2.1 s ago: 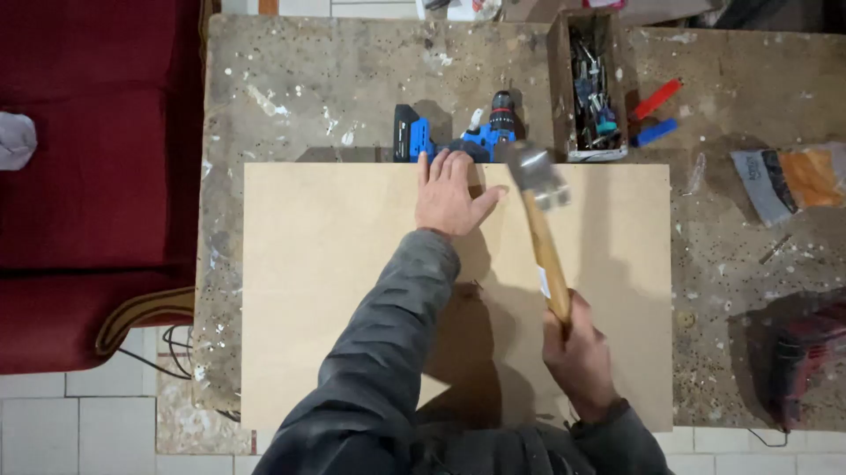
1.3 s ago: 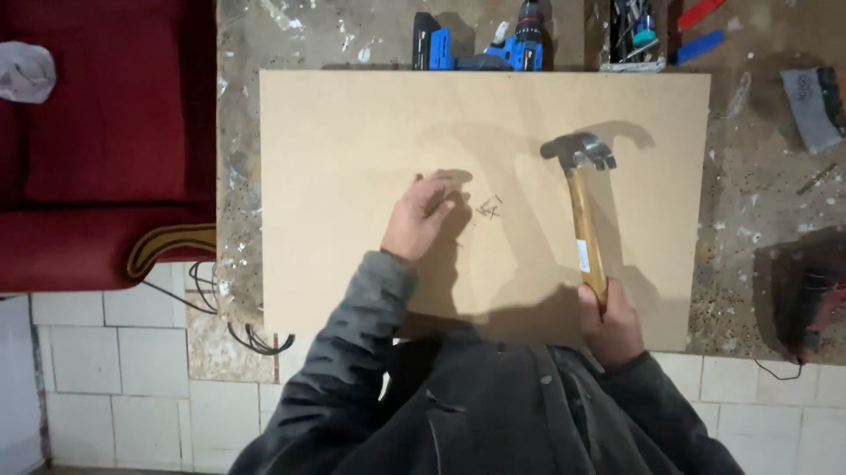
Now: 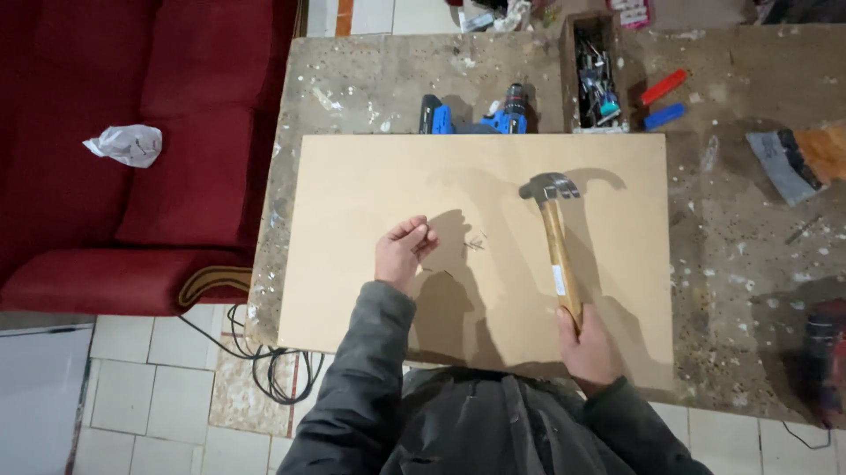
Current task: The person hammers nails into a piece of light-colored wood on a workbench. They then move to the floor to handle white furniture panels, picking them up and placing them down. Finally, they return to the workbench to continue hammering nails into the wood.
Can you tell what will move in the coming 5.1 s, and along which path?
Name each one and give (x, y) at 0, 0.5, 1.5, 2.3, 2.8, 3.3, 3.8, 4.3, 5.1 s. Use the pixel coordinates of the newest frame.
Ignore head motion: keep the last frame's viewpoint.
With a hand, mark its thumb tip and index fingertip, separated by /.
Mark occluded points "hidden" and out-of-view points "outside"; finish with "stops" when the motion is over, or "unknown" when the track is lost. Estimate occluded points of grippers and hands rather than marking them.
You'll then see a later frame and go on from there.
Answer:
claw hammer with wooden handle: (558, 257) (544, 255) (484, 215) (432, 177) (439, 179) (448, 183) (450, 179) (432, 185) (430, 180)
single small nail: (427, 228) (399, 172) (420, 133) (419, 133) (419, 132) (421, 137) hidden hidden hidden
left hand: (421, 227)/(425, 221) (398, 175)/(400, 166) (415, 135)/(418, 136) (415, 136)/(416, 135) (415, 135)/(416, 134) (417, 138)/(418, 137) (420, 155)/(393, 125) stops
right hand: (562, 312)/(572, 313) (532, 309)/(548, 307) (469, 276)/(491, 256) (429, 236)/(444, 200) (432, 235)/(451, 202) (436, 243)/(460, 211) (436, 242)/(459, 210) (432, 234)/(450, 203) (431, 231)/(448, 199)

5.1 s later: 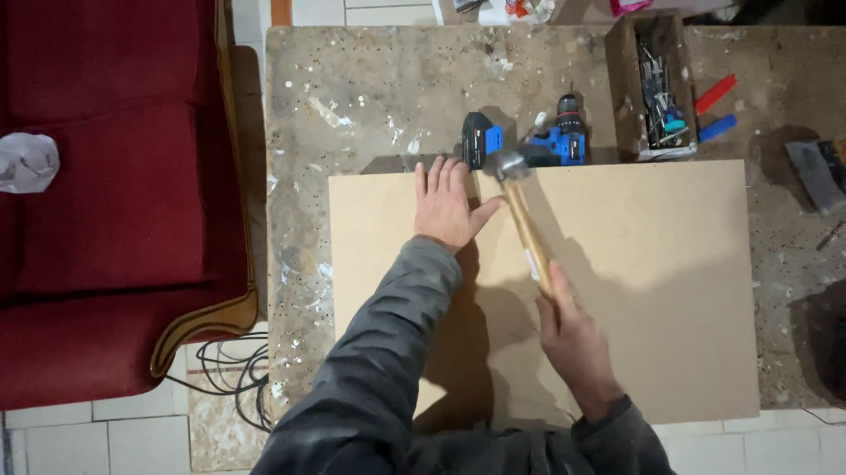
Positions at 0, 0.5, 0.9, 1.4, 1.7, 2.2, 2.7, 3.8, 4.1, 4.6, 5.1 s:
claw hammer with wooden handle: (527, 237) (635, 308) (650, 321) (667, 325) (665, 328) (652, 322) (629, 298) (472, 251) (461, 242) (455, 238) (465, 236)
single small nail: hidden hidden hidden hidden hidden (451, 246) (411, 169) stops
left hand: (501, 203)/(462, 164) (495, 232)/(488, 195) (536, 297)/(537, 284) (558, 281)/(550, 262) (533, 278)/(526, 262) (451, 249)/(451, 244) (416, 172)/(413, 167) (412, 177)/(413, 172) stops
right hand: (540, 302)/(557, 262) (628, 376)/(660, 345) (643, 384)/(673, 352) (661, 392)/(684, 353) (664, 394)/(686, 355) (650, 389)/(678, 356) (604, 370)/(639, 341) (479, 327)/(500, 286) (467, 316)/(486, 275) (460, 305)/(478, 266) (468, 312)/(490, 270)

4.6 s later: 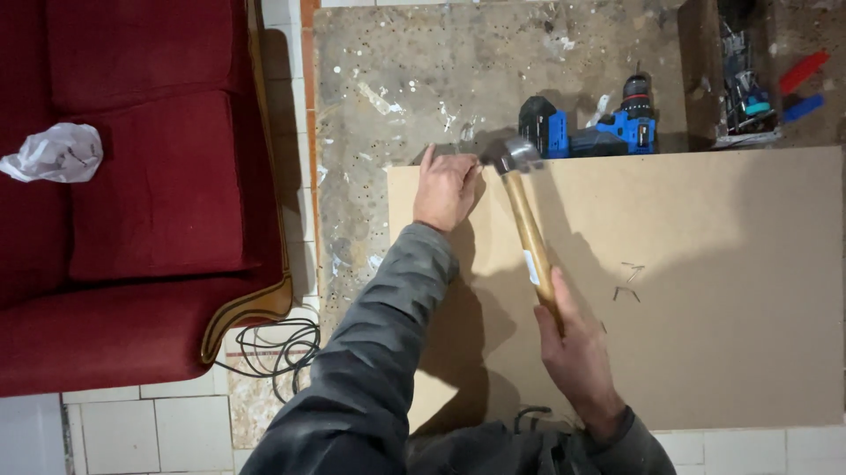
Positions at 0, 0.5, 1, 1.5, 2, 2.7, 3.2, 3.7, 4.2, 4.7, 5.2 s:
claw hammer with wooden handle: (531, 237) (541, 236) (545, 246) (562, 245) (524, 244) (547, 243) (550, 288) (588, 358) outside outside (829, 336)
left hand: (477, 171)/(477, 165) (474, 169)/(477, 164) (477, 170)/(478, 168) (502, 183)/(466, 149) (497, 185)/(463, 159) (494, 212)/(443, 167) (489, 211)/(452, 166) (499, 231)/(482, 190) (554, 346)/(514, 315) (642, 381)/(591, 332) (581, 445)/(563, 424)
right hand: (538, 309)/(557, 267) (545, 315)/(570, 271) (550, 324)/(573, 283) (558, 326)/(586, 288) (533, 307)/(548, 268) (553, 319)/(576, 284) (560, 361)/(577, 319) (597, 436)/(614, 401) (827, 457)/outside (824, 389)/outside (816, 370)/(842, 354)

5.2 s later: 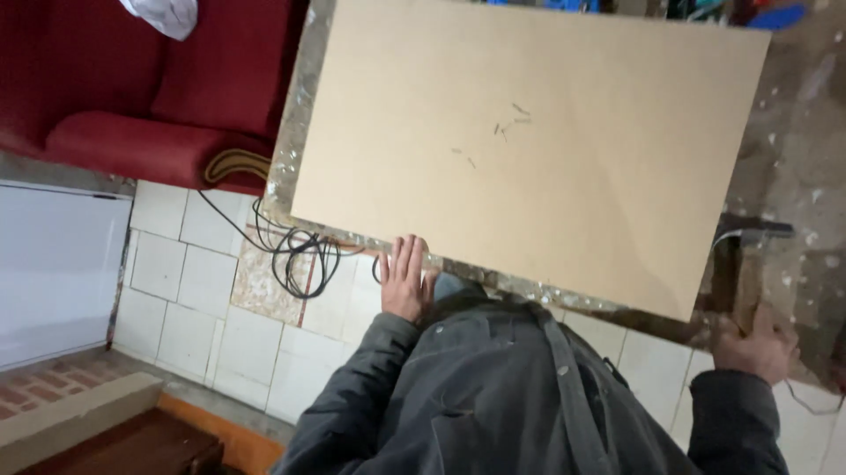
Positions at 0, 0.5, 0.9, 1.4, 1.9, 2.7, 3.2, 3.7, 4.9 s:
bunch of small nails: (512, 121) (512, 121) (521, 117) (618, 168) (706, 214) (704, 209) (694, 211) hidden (709, 238)
left hand: (432, 272)/(417, 240) (498, 173)/(448, 125) (548, 140)/(513, 80) (614, 153)/(614, 113) (720, 145)/(727, 136) (772, 164)/(773, 147) (745, 215)/(757, 180) outside (742, 244)/(764, 222)
right hand: (728, 323)/(760, 310) (580, 206)/(606, 174) (681, 233)/(721, 216) (744, 192)/(743, 176) (770, 181)/(740, 169) (760, 175)/(737, 163) (747, 180)/(725, 168) (817, 251)/(815, 210) (760, 210)/(742, 203)

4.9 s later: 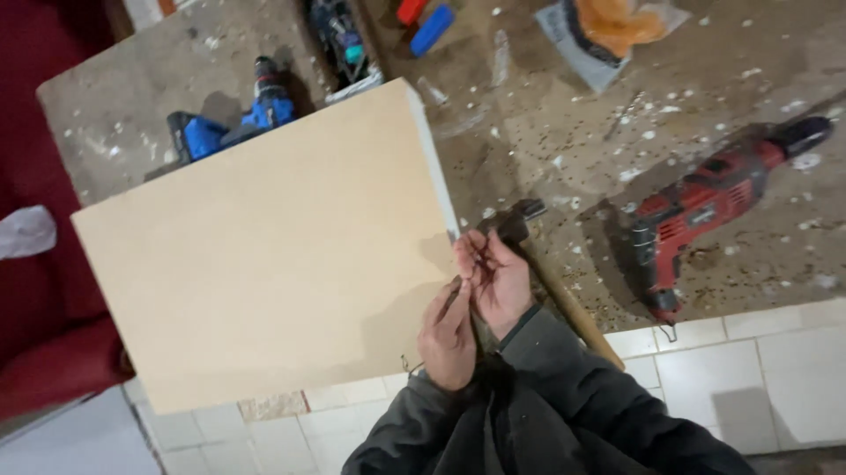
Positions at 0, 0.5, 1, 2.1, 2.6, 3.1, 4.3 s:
white drawer with tan fiberboard bottom: (275, 257) (275, 257) (275, 257) (275, 257) (275, 257) (329, 255) (334, 367)
bunch of small nails: (484, 267) (503, 274) hidden hidden hidden hidden hidden
left hand: (464, 305)/(467, 281) (497, 279)/(502, 265) (500, 220)/(485, 195) (507, 219)/(501, 206) (408, 179)/(387, 156) (272, 129)/(264, 146) outside/(189, 461)
right hand: (498, 233)/(476, 239) (517, 237)/(493, 245) (693, 32)/(669, 34) (553, 249)/(550, 253) unknown

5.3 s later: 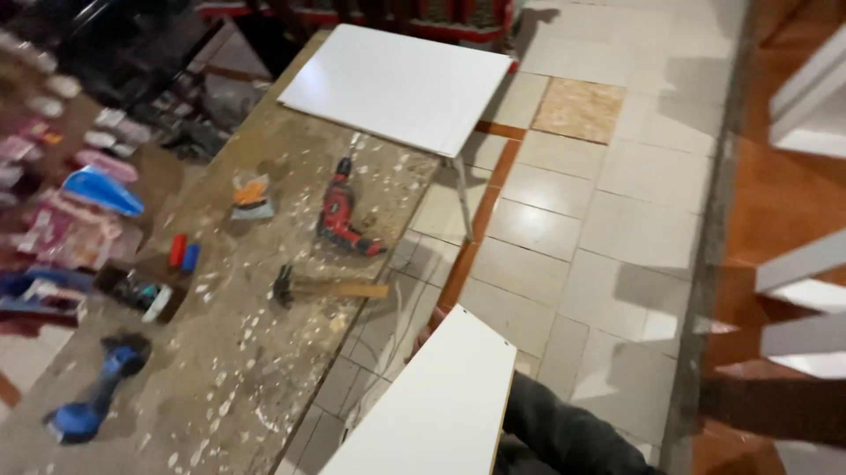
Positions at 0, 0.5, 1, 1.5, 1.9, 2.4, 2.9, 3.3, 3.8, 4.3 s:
white drawer with tan fiberboard bottom: (430, 409) (551, 289) (674, 186) outside outside outside outside outside outside outside
right hand: (404, 376)/(393, 389) (531, 235)/(525, 253) (723, 174)/(717, 203) outside outside outside outside outside outside outside

